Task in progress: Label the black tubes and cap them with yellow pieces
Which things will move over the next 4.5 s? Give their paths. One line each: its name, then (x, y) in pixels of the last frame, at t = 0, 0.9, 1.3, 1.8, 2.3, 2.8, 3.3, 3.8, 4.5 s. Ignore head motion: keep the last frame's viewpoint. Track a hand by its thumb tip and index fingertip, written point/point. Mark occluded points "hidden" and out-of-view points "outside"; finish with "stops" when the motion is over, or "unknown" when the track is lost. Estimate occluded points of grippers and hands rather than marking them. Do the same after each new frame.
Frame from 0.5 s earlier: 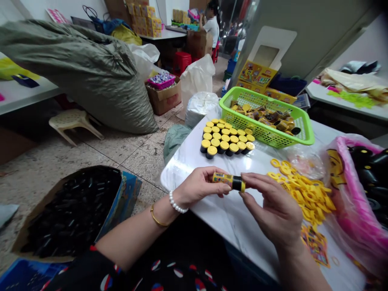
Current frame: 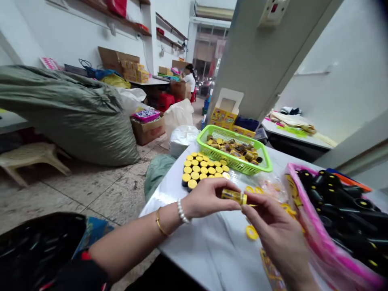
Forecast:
black tube with yellow cap: (236, 196) (236, 187) hidden hidden hidden hidden hidden hidden hidden
yellow printed label sleeve: (232, 195) (234, 187) hidden hidden hidden hidden hidden hidden hidden
yellow printed label sleeve: hidden hidden (252, 217) (243, 230) (221, 279) (215, 253) (211, 252) (204, 244) (168, 221)
black tube with yellow cap: (192, 186) (192, 186) (192, 186) (192, 186) (192, 186) (192, 186) (192, 186) (192, 186) (190, 199)
left hand: (237, 212)/(236, 197) (229, 217)/(222, 202) (230, 223)/(225, 223) (234, 224)/(230, 214) (208, 260)/(218, 257) (206, 251)/(204, 254) (203, 253)/(201, 255) (208, 249)/(208, 253) (167, 220)/(170, 222)
right hand: (237, 208)/(237, 197) (238, 184)/(237, 182) (250, 199)/(249, 200) (250, 225)/(250, 229) (222, 254)/(223, 268) (221, 245)/(219, 258) (215, 248)/(215, 256) (212, 247)/(209, 255) (189, 197)/(193, 190)

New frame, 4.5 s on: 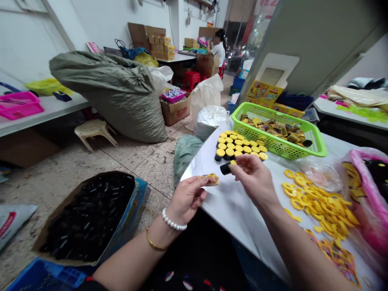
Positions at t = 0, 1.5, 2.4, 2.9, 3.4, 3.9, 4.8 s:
yellow printed label sleeve: (212, 179) (229, 182) (226, 188) (228, 187) (230, 187) hidden hidden
black tube with yellow cap: (228, 168) (233, 184) (228, 189) (229, 188) (231, 187) hidden hidden
left hand: (211, 178)/(212, 181) (236, 188)/(236, 177) (238, 190)/(233, 188) unknown
right hand: (230, 165)/(233, 160) (239, 192)/(240, 182) (235, 186)/(232, 187) unknown

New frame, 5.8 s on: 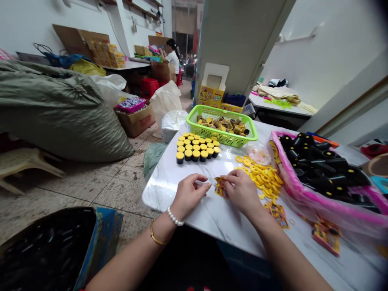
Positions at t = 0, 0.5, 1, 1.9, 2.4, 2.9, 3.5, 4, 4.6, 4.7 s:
yellow printed label sleeve: (220, 183) (193, 176) (192, 176) (194, 175) (193, 175) (194, 175) (190, 176) (178, 184) (182, 174) (185, 174)
black tube with yellow cap: (204, 156) (204, 156) (204, 156) (204, 156) (204, 156) (204, 156) (204, 156) (203, 155) (201, 168) (198, 171)
left hand: (211, 183)/(208, 181) (180, 178)/(181, 182) (187, 173)/(186, 181) (189, 174)/(190, 174) (187, 174)/(189, 175) (189, 175)/(190, 176) (187, 175)/(187, 175) (176, 177)/(176, 182) (179, 170)/(178, 176) (180, 170)/(180, 175)
right hand: (224, 178)/(219, 177) (192, 176)/(192, 179) (194, 177)/(194, 176) (195, 175)/(195, 177) (195, 175)/(196, 178) (195, 176)/(195, 179) (190, 179)/(192, 184) (203, 160)/(202, 154) (205, 167)/(204, 160) (202, 170)/(201, 164)

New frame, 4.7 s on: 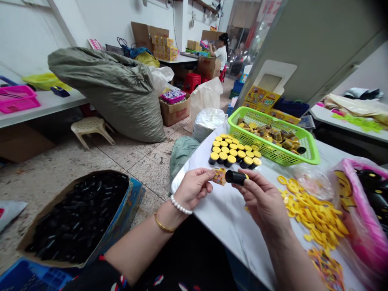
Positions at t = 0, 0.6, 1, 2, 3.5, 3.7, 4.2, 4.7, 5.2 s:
yellow printed label sleeve: (219, 176) (221, 179) (222, 179) (221, 177) (222, 184) (222, 180) hidden hidden hidden
black tube with yellow cap: (236, 178) (231, 180) (227, 181) (224, 178) (225, 186) (225, 181) hidden hidden hidden
left hand: (216, 171)/(213, 176) (219, 173)/(216, 177) (226, 180)/(223, 174) (230, 186)/(228, 174) (231, 187)/(228, 181) (229, 182)/(225, 173) (232, 187)/(228, 186) (235, 193)/(230, 190) (242, 203)/(237, 200)
right hand: (244, 179)/(241, 171) (233, 184)/(237, 176) (232, 188)/(236, 177) (228, 186)/(229, 181) (231, 184)/(229, 181) (229, 185)/(227, 179) (268, 188)/(265, 189) (263, 182)/(266, 178) (256, 206)/(252, 197)

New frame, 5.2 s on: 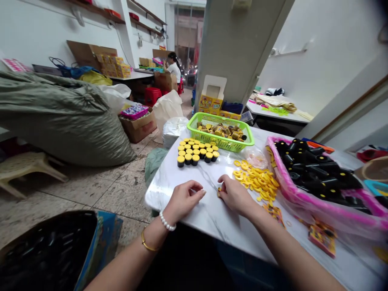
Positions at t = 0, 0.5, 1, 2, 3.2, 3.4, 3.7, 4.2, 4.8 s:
yellow printed label sleeve: (221, 192) (195, 182) (198, 179) (194, 180) (183, 173) (186, 172) (187, 175) (189, 172) (184, 180)
black tube with yellow cap: (195, 160) (195, 160) (195, 160) (195, 160) (198, 165) (196, 167) (195, 172) (198, 170) (191, 178)
left hand: (207, 192)/(205, 191) (192, 175)/(192, 181) (196, 179)/(196, 181) (194, 179)/(193, 182) (179, 173)/(181, 172) (182, 173)/(184, 173) (183, 172)/(185, 173) (184, 172)/(182, 167) (189, 184)/(191, 174)
right hand: (222, 192)/(217, 185) (196, 179)/(198, 181) (199, 176)/(201, 180) (194, 182)/(196, 182) (200, 163)/(200, 160) (200, 167)/(200, 164) (197, 173)/(200, 167) (201, 172)/(203, 165) (200, 182)/(197, 173)

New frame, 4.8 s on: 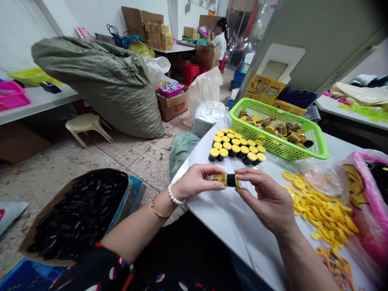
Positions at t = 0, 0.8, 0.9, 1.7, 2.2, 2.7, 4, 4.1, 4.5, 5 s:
yellow printed label sleeve: (219, 179) (221, 180) (220, 180) (218, 179) (218, 176) (220, 179) (220, 179) (219, 180) (229, 175) hidden
black tube with yellow cap: (230, 180) (224, 181) (224, 181) (223, 183) (222, 178) (222, 180) (223, 182) (223, 183) (232, 175) hidden
left hand: (226, 187)/(229, 175) (230, 190)/(231, 179) (230, 191)/(231, 179) (229, 178)/(224, 177) (226, 181)/(222, 175) (225, 191)/(227, 171) (228, 182)/(228, 178) (228, 180)/(227, 179) (226, 175)/(222, 171) (233, 189)/(228, 184)
right hand: (241, 189)/(240, 178) (233, 176)/(225, 189) (233, 178)/(226, 185) (230, 183)/(230, 183) (230, 184)/(231, 175) (226, 184)/(226, 180) (227, 186)/(227, 177) (228, 184)/(228, 179) (231, 171)/(233, 165) (291, 212)/(289, 207)

